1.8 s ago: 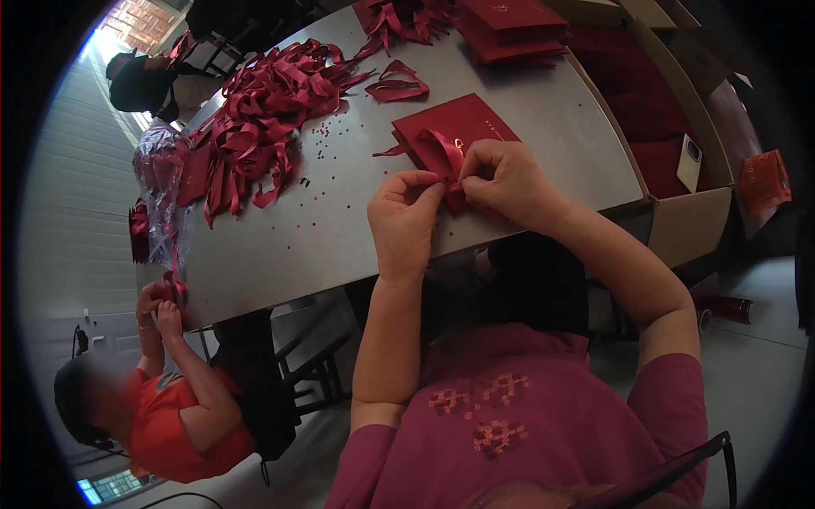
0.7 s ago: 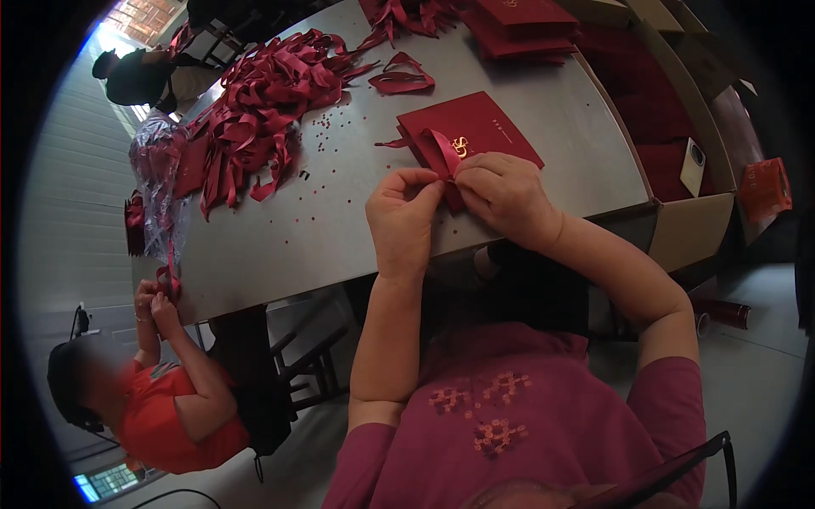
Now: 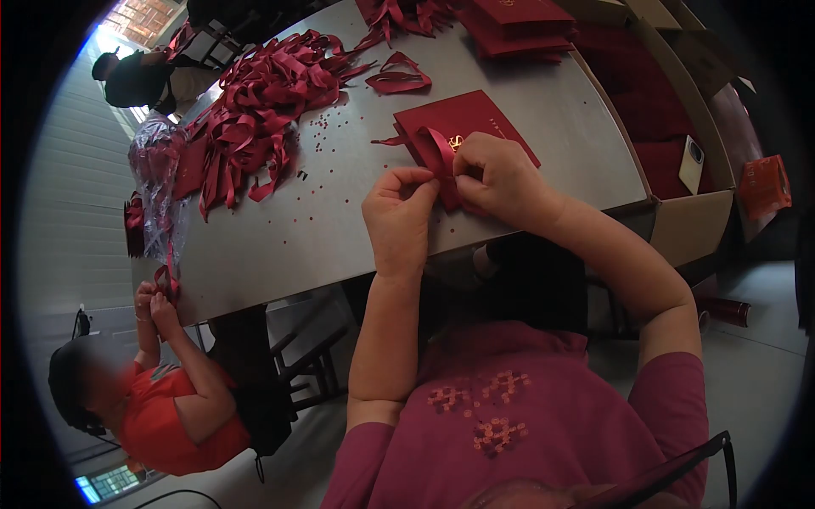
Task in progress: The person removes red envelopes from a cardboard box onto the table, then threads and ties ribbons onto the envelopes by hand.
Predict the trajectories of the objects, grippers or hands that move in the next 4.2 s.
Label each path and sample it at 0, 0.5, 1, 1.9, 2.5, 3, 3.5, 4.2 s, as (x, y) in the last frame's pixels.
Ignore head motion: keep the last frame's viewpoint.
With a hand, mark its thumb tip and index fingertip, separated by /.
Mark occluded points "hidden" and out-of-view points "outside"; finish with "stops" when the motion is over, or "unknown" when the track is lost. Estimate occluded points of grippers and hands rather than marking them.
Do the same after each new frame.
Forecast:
red paper gift bag with gold logo: (463, 140) (457, 139) (457, 139) (457, 129) (446, 136) (439, 139) (448, 151) (456, 142)
red satin ribbon: (441, 151) (439, 152) (438, 153) (434, 136) (432, 144) (428, 150) (460, 155) (447, 155)
left hand: (434, 180)/(430, 172) (433, 181)/(430, 172) (433, 181)/(430, 173) (437, 180)/(434, 172) (435, 179)/(427, 150) (438, 185)/(413, 144) (434, 184)/(413, 153) (423, 182)/(399, 159)
right hand: (463, 180)/(467, 173) (461, 178)/(459, 170) (462, 178)/(455, 174) (450, 175)/(446, 169) (455, 172)/(450, 150) (456, 175)/(446, 156) (459, 116)/(466, 95) (475, 111)/(468, 72)

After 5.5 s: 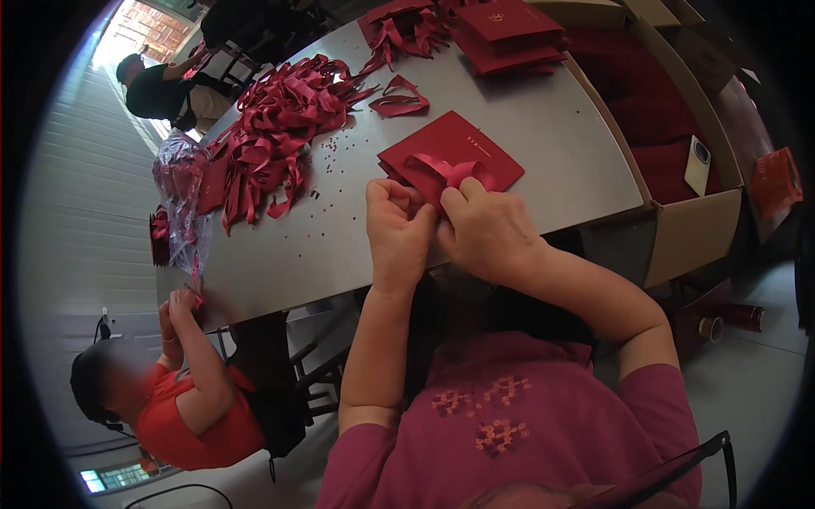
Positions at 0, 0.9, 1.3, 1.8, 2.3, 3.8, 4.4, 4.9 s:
red paper gift bag with gold logo: (451, 162) (435, 154) (438, 153) (439, 154) (436, 152) (420, 171) (405, 179) (403, 182)
red satin ribbon: (448, 171) (450, 170) (449, 169) (450, 170) (453, 167) (427, 179) (399, 189) (391, 190)
left hand: (432, 205)/(407, 192) (438, 206)/(417, 199) (438, 203)/(412, 200) (439, 200)/(424, 185) (443, 198)/(437, 197) (419, 229)/(419, 227) (359, 232)/(360, 237) (369, 231)/(365, 217)
right hand: (447, 222)/(457, 212) (454, 213)/(463, 214) (455, 206)/(466, 211) (452, 207)/(463, 208) (457, 203)/(466, 205) (452, 212)/(457, 207) (498, 484)/(427, 422) (469, 456)/(439, 417)

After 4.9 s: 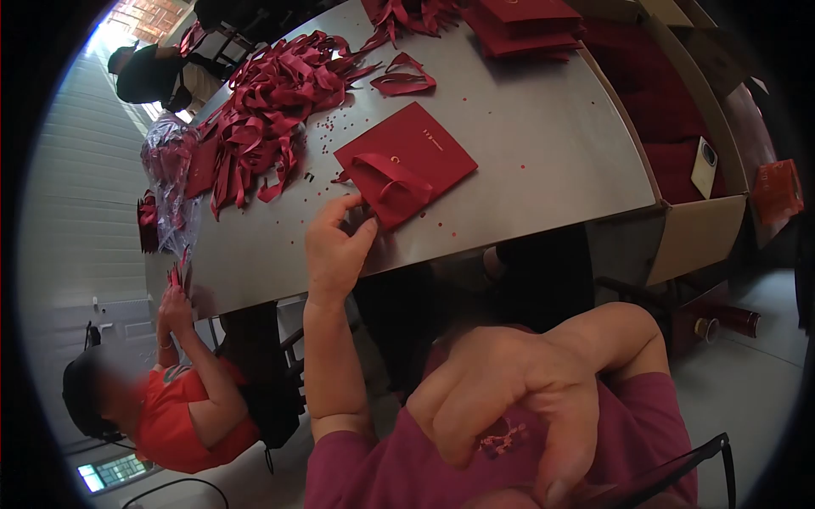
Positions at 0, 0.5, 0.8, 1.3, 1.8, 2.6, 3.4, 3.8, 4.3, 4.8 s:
red paper gift bag with gold logo: (406, 165) (410, 168) (413, 177) (410, 176) (405, 175) (401, 171) (403, 180) (401, 180) (416, 173) (412, 188)
red satin ribbon: (393, 174) (398, 176) (395, 183) (387, 168) (396, 170) (381, 154) (346, 190) (340, 194) (340, 194) (307, 208)
left hand: (368, 218)/(364, 203) (362, 213)/(367, 205) (356, 214)/(360, 208) (357, 214)/(357, 208) (351, 211)/(351, 205) (344, 188)/(345, 181) (307, 202)/(308, 196) (268, 195)/(279, 183) (268, 191)/(271, 192) (262, 191)/(270, 189)
right hand: (492, 481)/(457, 438) (408, 154)/(413, 147) (403, 175)/(408, 167) (390, 174)/(399, 164) (405, 125)/(401, 108) (403, 131)/(385, 122) (390, 142)/(375, 144) (388, 143)/(372, 153) (466, 248)/(431, 199) (444, 176)/(425, 129)

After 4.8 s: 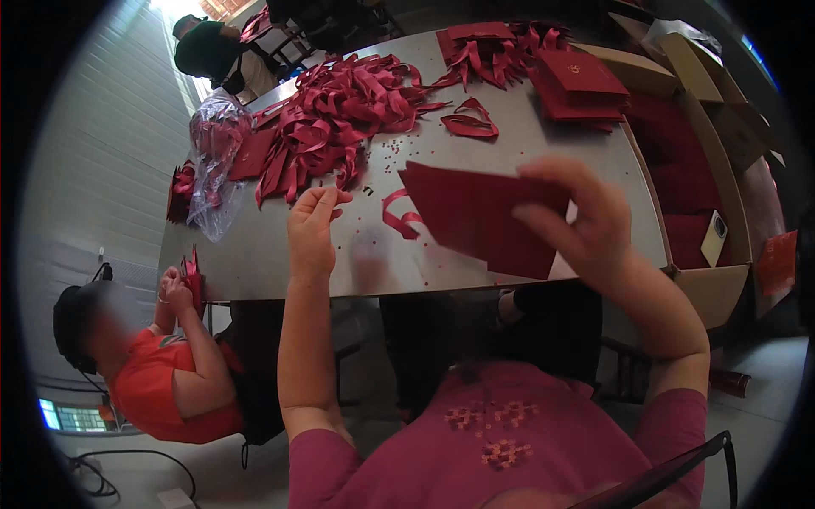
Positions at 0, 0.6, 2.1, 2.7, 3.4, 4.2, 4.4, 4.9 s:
red paper gift bag with gold logo: (486, 219) (497, 187) (501, 184) (503, 185) (503, 180) (505, 179) (500, 178) (502, 185)
red satin ribbon: (400, 214) (426, 143) stops
red satin ribbon: (470, 122) (470, 122) (507, 139) (597, 206) (600, 203) (594, 200) (592, 198) (585, 187)
left hand: (331, 190)/(339, 191) (359, 169)/(370, 173) (477, 170)/(451, 162) (462, 158)/(461, 157) (462, 149)/(467, 144) (473, 146)/(472, 139) (468, 145)/(467, 142) (463, 149)/(465, 144)
right hand: (524, 214)/(523, 174) (542, 128)/(543, 124) (498, 142)/(498, 142) (501, 146)/(497, 142) (501, 144)/(498, 141) (499, 144)/(495, 138) (495, 153)/(489, 146) (485, 154)/(486, 147)

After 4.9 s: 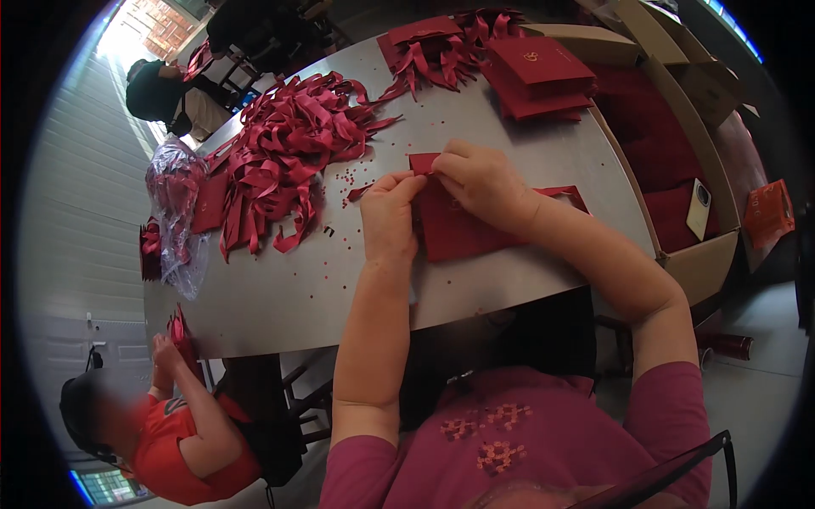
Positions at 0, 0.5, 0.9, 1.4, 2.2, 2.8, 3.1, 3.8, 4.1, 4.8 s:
red paper gift bag with gold logo: (469, 209) (472, 202) (485, 212) (492, 216) (485, 209) (478, 202) (478, 202) (485, 209) (484, 206) (479, 219)
red satin ribbon: (560, 193) (552, 188) (569, 194) (574, 200) (514, 195) (545, 147) (517, 148) (486, 173) (470, 176) (459, 184)
left hand: (419, 174)/(421, 168) (420, 176)/(425, 162) (441, 186)/(447, 182) (448, 191)/(457, 186) (409, 189)/(407, 189) (404, 184)/(404, 184) (398, 178)/(391, 182) (440, 223)/(431, 212) (443, 217)/(435, 207) (440, 217)/(429, 193)
right hand: (445, 178)/(444, 170) (445, 166)/(436, 162) (463, 185)/(453, 172) (480, 209)/(474, 175) (545, 210)/(527, 158) (625, 133)/(612, 128) (583, 93)/(585, 93) (497, 185)/(485, 164) (480, 224)/(475, 214) (474, 214)/(462, 209)

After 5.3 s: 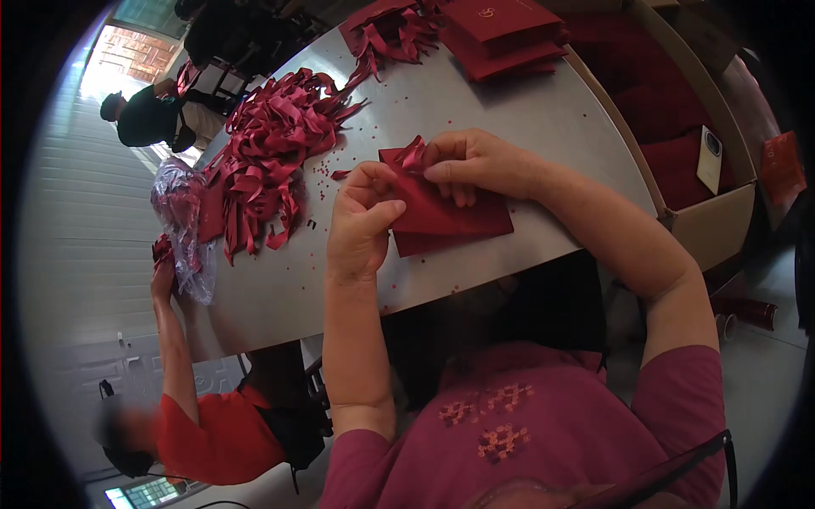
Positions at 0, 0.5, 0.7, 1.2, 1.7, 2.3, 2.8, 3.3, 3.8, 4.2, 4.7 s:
red paper gift bag with gold logo: (446, 199) (445, 199) (443, 197) (438, 197) (436, 197) (430, 204) (434, 206) (432, 207) (434, 205) (427, 206) (413, 213)
red satin ribbon: (413, 155) (416, 153) (413, 157) (404, 175) (395, 181) (393, 187) (402, 188) (392, 180) (419, 166) (405, 186) (414, 180)
left hand: (403, 204)/(389, 176) (401, 198)/(389, 183) (398, 190)/(390, 179) (397, 216)/(392, 192) (398, 223)/(396, 207) (389, 231)/(386, 211) (406, 250)/(408, 238) (394, 246)/(396, 236) (388, 246)/(385, 242) (384, 247)/(381, 242) (380, 254)/(375, 251)
right hand: (431, 178)/(433, 180) (433, 178)/(428, 177) (434, 191)/(435, 194) (422, 215)/(427, 207) (409, 227)/(418, 218) (407, 227)/(412, 226) (418, 237)/(419, 228) (399, 176)/(394, 174) (424, 161)/(411, 139) (418, 202)/(406, 187) (413, 168)/(420, 159)

